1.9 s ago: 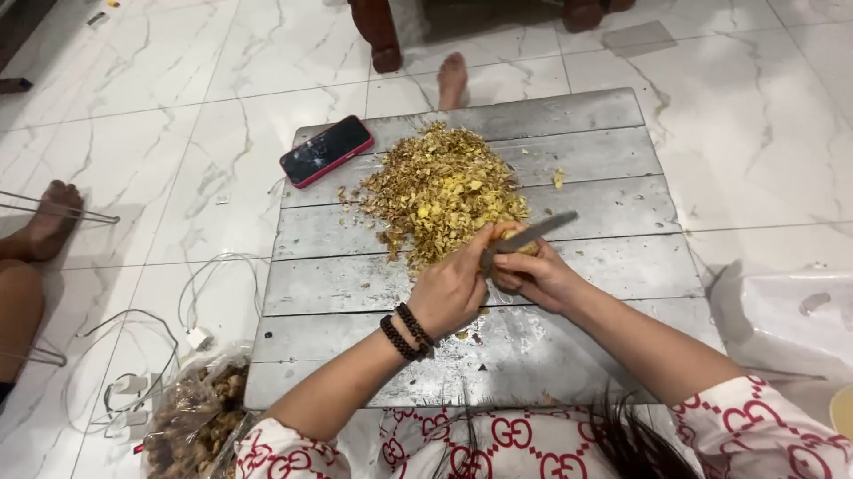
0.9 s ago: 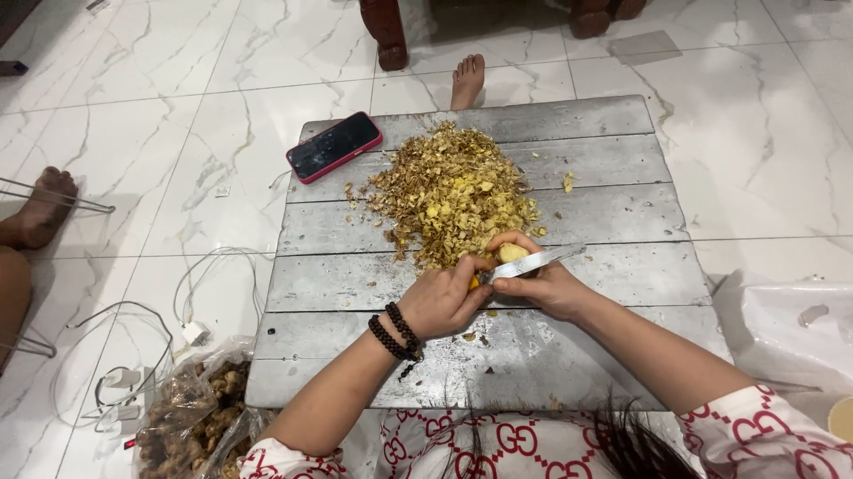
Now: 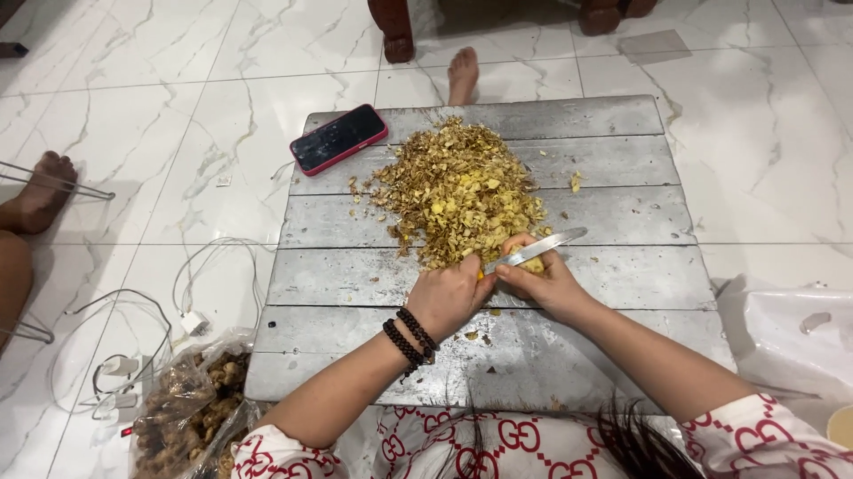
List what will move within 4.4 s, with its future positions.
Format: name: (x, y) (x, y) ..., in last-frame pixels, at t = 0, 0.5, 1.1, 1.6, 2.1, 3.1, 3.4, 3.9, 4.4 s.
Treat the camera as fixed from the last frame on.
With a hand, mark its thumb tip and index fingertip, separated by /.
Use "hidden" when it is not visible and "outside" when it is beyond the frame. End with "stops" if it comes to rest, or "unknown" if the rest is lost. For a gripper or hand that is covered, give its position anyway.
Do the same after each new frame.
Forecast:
yellow-handled knife: (522, 254) (522, 260) (522, 285) (524, 270) (523, 256) (524, 263) (523, 280) (522, 280) (526, 274)
left hand: (496, 276)/(470, 281) (494, 282)/(472, 282) (487, 293)/(470, 291) (494, 287)/(474, 287) (493, 278)/(470, 277) (490, 283)/(469, 284) stops
right hand: (491, 269)/(496, 256) (490, 283)/(496, 270) (484, 296)/(493, 271) (489, 283)/(497, 269) (491, 278)/(500, 269) (491, 280)/(500, 270) (485, 294)/(492, 270) stops

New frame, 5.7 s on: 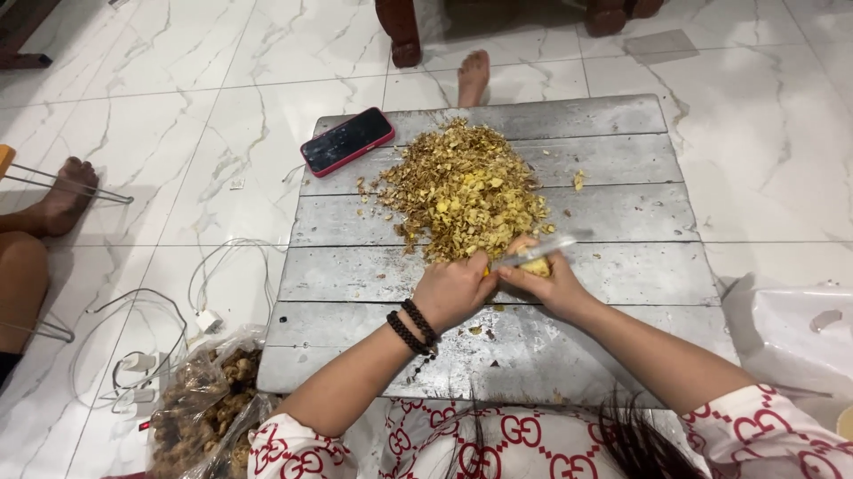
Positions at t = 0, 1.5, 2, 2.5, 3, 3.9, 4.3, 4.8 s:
yellow-handled knife: (525, 255) (526, 280) (529, 265) (530, 291) (528, 284) (512, 248) (517, 258) (523, 266)
partly peeled ginger piece: (533, 263) (528, 265) (530, 264) (530, 274) (532, 271) (529, 267) (521, 265) (517, 254)
left hand: (499, 278)/(477, 273) (492, 290)/(476, 284) (495, 279)/(477, 275) (493, 294)/(477, 284) (496, 292)/(489, 287) (490, 269)/(487, 277) (490, 275)/(481, 275) (495, 284)/(476, 280)
right hand: (494, 276)/(499, 266) (493, 297)/(499, 269) (486, 283)/(499, 274) (491, 301)/(501, 285) (494, 297)/(506, 277) (492, 293)/(506, 266) (497, 288)/(504, 257) (496, 283)/(495, 232)

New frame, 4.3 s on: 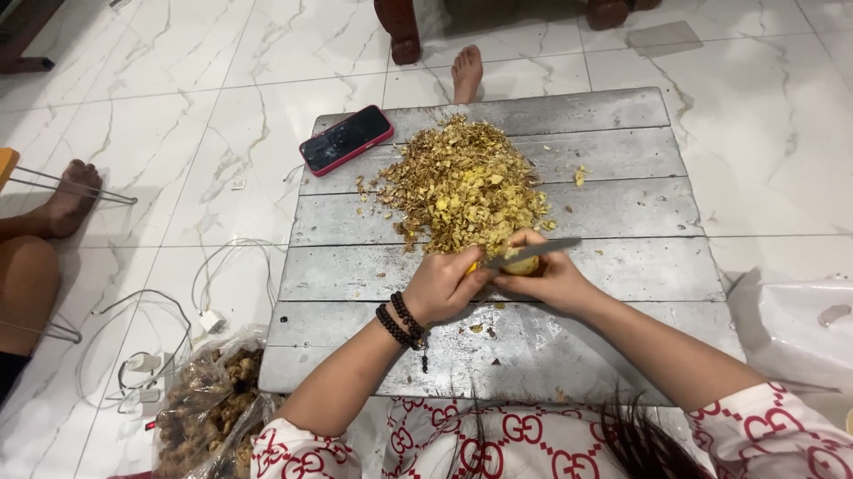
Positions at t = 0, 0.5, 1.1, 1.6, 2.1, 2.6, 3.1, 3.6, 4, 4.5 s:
partly peeled ginger piece: (521, 261) (516, 250) (523, 250) (522, 242) (523, 247) (531, 252) (538, 258) stops
right hand: (497, 285)/(504, 253) (496, 280)/(494, 228) (502, 281)/(500, 240) (501, 270)/(506, 232) (496, 280)/(503, 242) (497, 276)/(509, 249) (500, 265)/(514, 253) (495, 270)/(510, 256) stops

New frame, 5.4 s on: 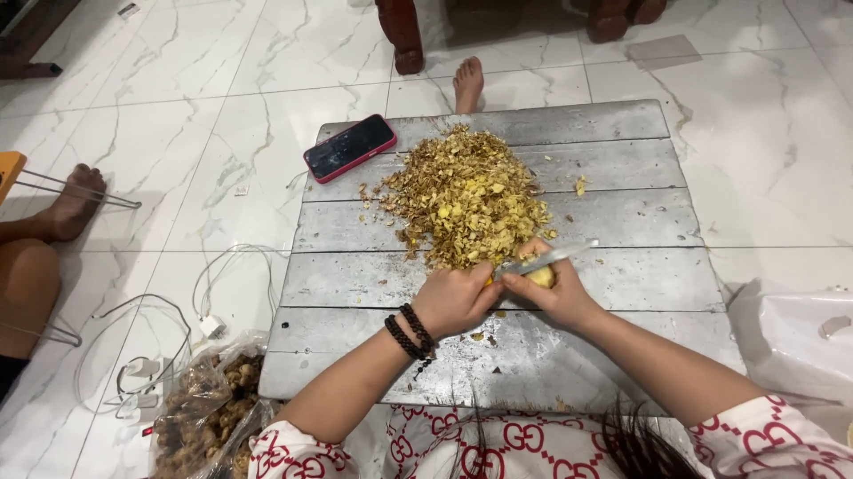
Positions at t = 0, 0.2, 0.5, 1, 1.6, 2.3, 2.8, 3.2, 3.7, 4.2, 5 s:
yellow-handled knife: (530, 265) (530, 281) (529, 272) (526, 287) (529, 286) (524, 266) (521, 287) (526, 279) (524, 289) (524, 287) (531, 277)
right hand: (499, 280)/(511, 270) (495, 291)/(513, 271) (498, 287)/(512, 271) (492, 295)/(510, 268) (494, 296)/(510, 265) (494, 283)/(506, 267) (497, 296)/(511, 270) (493, 299)/(508, 276) (492, 298)/(507, 276) (490, 306)/(502, 281) (491, 298)/(506, 273)

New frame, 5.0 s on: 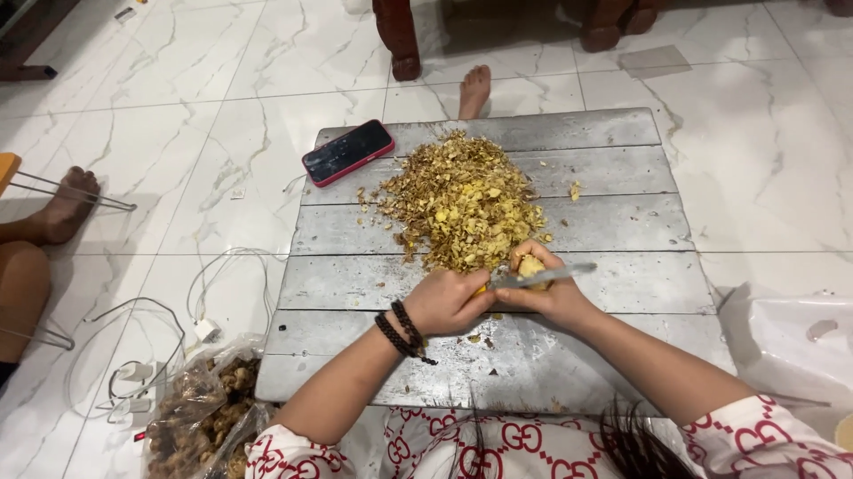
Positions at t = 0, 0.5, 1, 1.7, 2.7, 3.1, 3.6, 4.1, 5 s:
yellow-handled knife: (528, 279) (523, 265) (530, 265) (520, 287) (520, 283) (533, 273) (527, 280) (527, 262) (529, 261)
right hand: (489, 299)/(504, 275) (493, 284)/(507, 270) (493, 283)/(503, 266) (491, 298)/(503, 249) (495, 300)/(508, 249) (503, 283)/(523, 254) (498, 290)/(513, 266) (502, 277)/(515, 261) (497, 277)/(511, 260)

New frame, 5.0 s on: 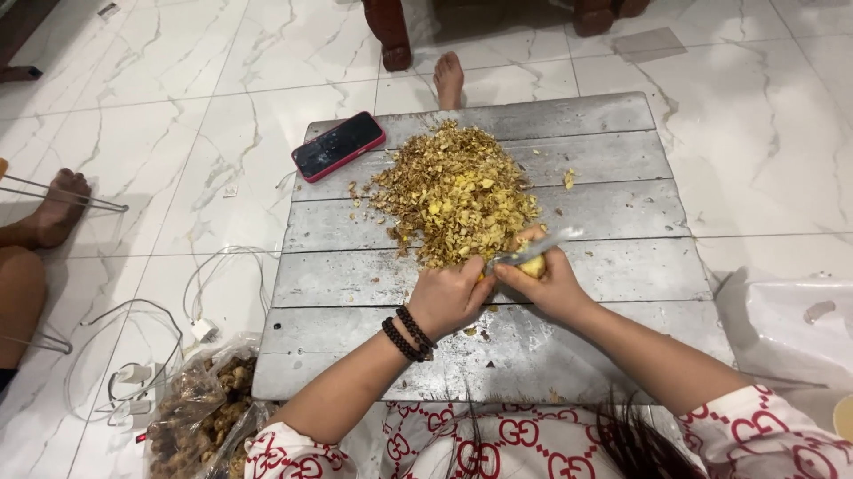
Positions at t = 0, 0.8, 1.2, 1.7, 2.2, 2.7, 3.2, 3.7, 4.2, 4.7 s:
yellow-handled knife: (522, 254) (515, 252) (505, 244) (513, 253) (526, 274) (521, 248) (498, 226) (516, 265) (531, 268) (526, 249)
partly peeled ginger piece: (530, 263) (525, 261) (516, 262) (528, 255) (524, 259) (526, 257) (516, 252) (516, 254) (530, 260) (535, 261)
left hand: (497, 282)/(477, 278) (489, 278)/(481, 281) (480, 273)/(466, 273) (484, 279)/(472, 276) (495, 287)/(506, 248) (488, 279)/(513, 253) (474, 254)/(493, 227) (483, 281)/(492, 235) (491, 283)/(513, 249) (496, 278)/(511, 249)
right hand: (490, 271)/(505, 253) (494, 281)/(498, 245) (505, 273)/(489, 256) (544, 212)/(511, 247) (527, 219)/(505, 256) (538, 218)/(504, 254) (538, 215)/(497, 251) (493, 290)/(494, 252) (494, 289)/(509, 275) (496, 273)/(507, 266)

